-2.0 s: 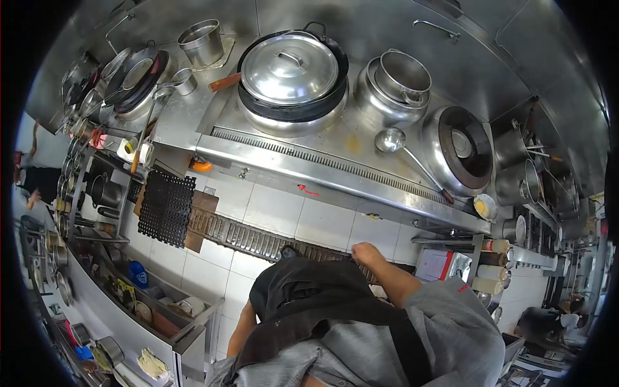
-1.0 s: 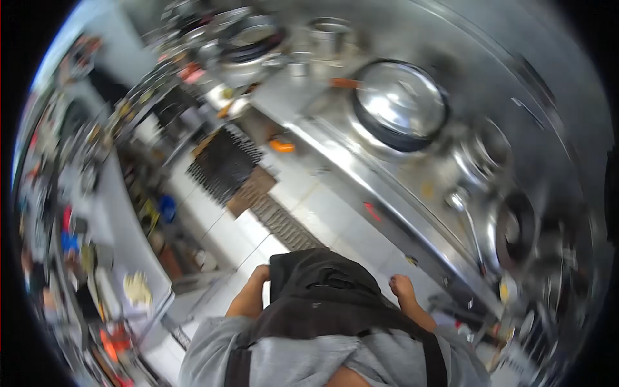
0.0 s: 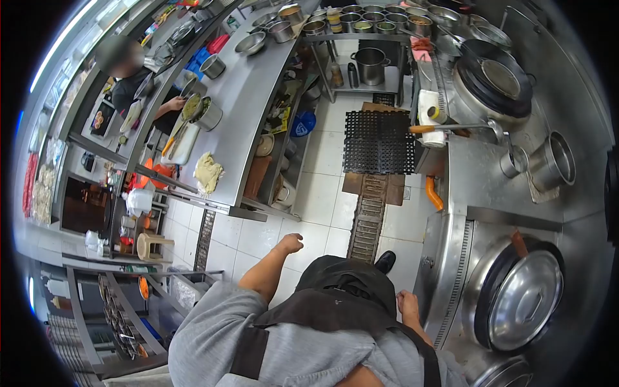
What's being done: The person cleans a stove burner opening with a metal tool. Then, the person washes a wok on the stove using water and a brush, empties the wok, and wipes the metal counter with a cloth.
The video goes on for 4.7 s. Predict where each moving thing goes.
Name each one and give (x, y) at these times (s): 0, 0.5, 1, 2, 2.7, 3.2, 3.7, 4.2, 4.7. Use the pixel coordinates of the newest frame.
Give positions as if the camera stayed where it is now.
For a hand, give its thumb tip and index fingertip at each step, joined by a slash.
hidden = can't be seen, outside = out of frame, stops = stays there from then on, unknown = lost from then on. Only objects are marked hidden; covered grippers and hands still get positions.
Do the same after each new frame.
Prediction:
screwdriver with black and yellow handle: hidden hidden hidden hidden (305, 86) (322, 100) (364, 299) outside outside
left hand: (301, 247)/(301, 243) (292, 255)/(291, 252) (272, 107)/(270, 101) (275, 83)/(266, 78) (276, 82)/(268, 74) (275, 85)/(264, 80) (317, 141)/(316, 134) (383, 246)/(389, 243) (389, 256)/(389, 256)
right hand: (399, 296)/(399, 295) (404, 254)/(407, 253) (370, 175)/(371, 176) (285, 89)/(284, 89) (309, 85)/(312, 85) (318, 110)/(328, 109) (355, 301)/(363, 301) outside outside

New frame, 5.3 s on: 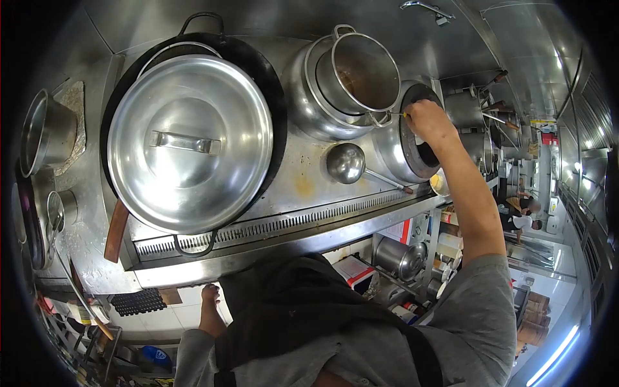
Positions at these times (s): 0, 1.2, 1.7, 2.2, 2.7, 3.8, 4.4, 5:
left hand: (215, 285)/(217, 284) (214, 281)/(217, 280) (215, 282)/(218, 280) (213, 280)/(215, 279) (213, 276)/(215, 278) (213, 278)/(215, 277) (212, 275)/(214, 276) (209, 272)/(211, 274)

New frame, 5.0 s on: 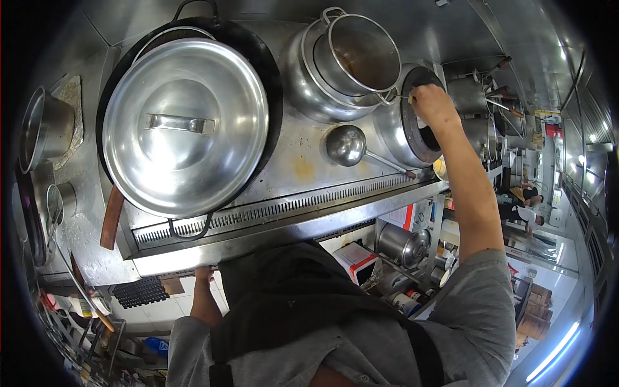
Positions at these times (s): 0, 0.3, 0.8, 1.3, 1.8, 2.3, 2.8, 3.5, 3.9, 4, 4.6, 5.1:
screwdriver with black and yellow handle: (407, 98) (408, 96) (406, 98) (401, 86) (403, 93) (406, 94) (421, 104) (437, 112) (430, 111) (424, 110) (423, 115) (424, 118)
left hand: (208, 260)/(211, 261) (210, 262)/(212, 261) (212, 262)/(213, 264) (214, 264)/(215, 266) (215, 263)/(216, 262) (212, 261)/(213, 261) (210, 265)/(212, 264) (262, 261)/(259, 257) (281, 266)/(275, 262) (283, 266)/(276, 263) (293, 260)/(283, 257) (295, 263)/(284, 259)
right hand: (421, 98)/(418, 98) (421, 97)/(417, 97) (419, 97)/(417, 97) (412, 86)/(410, 86) (413, 90)/(410, 88) (417, 96)/(415, 96) (429, 112)/(427, 103) (442, 121)/(441, 113) (438, 117)/(433, 109) (431, 115)/(425, 108) (429, 123)/(427, 115) (430, 125)/(428, 118)

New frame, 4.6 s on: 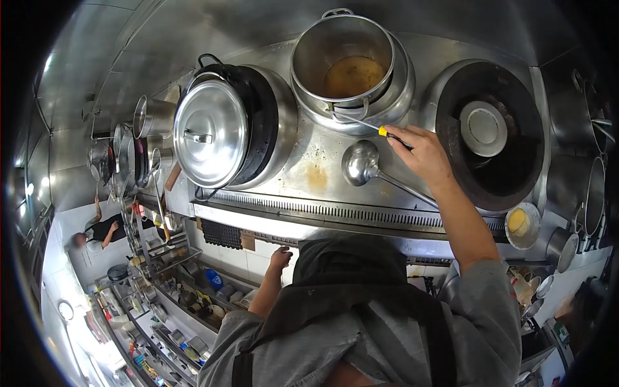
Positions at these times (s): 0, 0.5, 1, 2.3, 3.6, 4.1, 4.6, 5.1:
screwdriver with black and yellow handle: (375, 128) (382, 131) (381, 129) (381, 125) (376, 125) (388, 126) (390, 120) (390, 117)
right hand: (394, 140)/(390, 127) (400, 144)/(395, 132) (400, 143)/(396, 131) (399, 139)/(394, 127) (396, 138)/(390, 126) (406, 135)/(401, 126) (406, 128)/(403, 120) (404, 129)/(402, 119)

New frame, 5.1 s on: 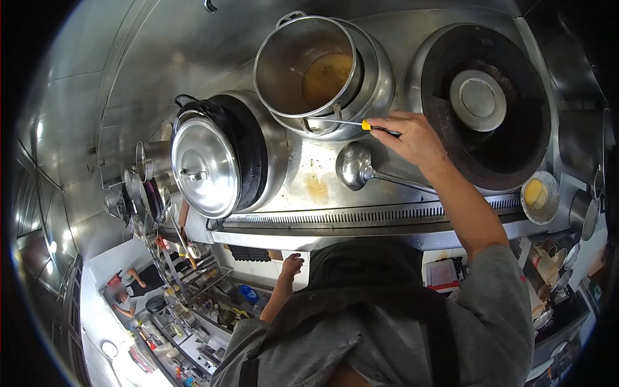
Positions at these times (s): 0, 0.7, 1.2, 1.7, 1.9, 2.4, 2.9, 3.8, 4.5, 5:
screwdriver with black and yellow handle: (358, 124) (333, 137) (287, 154) (253, 161) (238, 161) (245, 178) (265, 180) (315, 165) (322, 161) (327, 154)
left hand: (303, 260)/(301, 254) (310, 262)/(308, 256) (315, 262)/(314, 257) (315, 261)/(315, 258) (311, 258)/(313, 258) (298, 255)/(301, 253) (298, 254)/(300, 251) (292, 257)/(294, 257) (305, 263)/(306, 261) (300, 258)/(299, 255)
right hand: (376, 134)/(372, 123) (348, 144)/(344, 135) (308, 164)/(301, 154) (258, 165)/(253, 156) (239, 167)/(236, 157) (242, 183)/(241, 173) (273, 199)/(269, 185) (333, 182)/(332, 165) (343, 172)/(337, 158) (348, 166)/(343, 151)

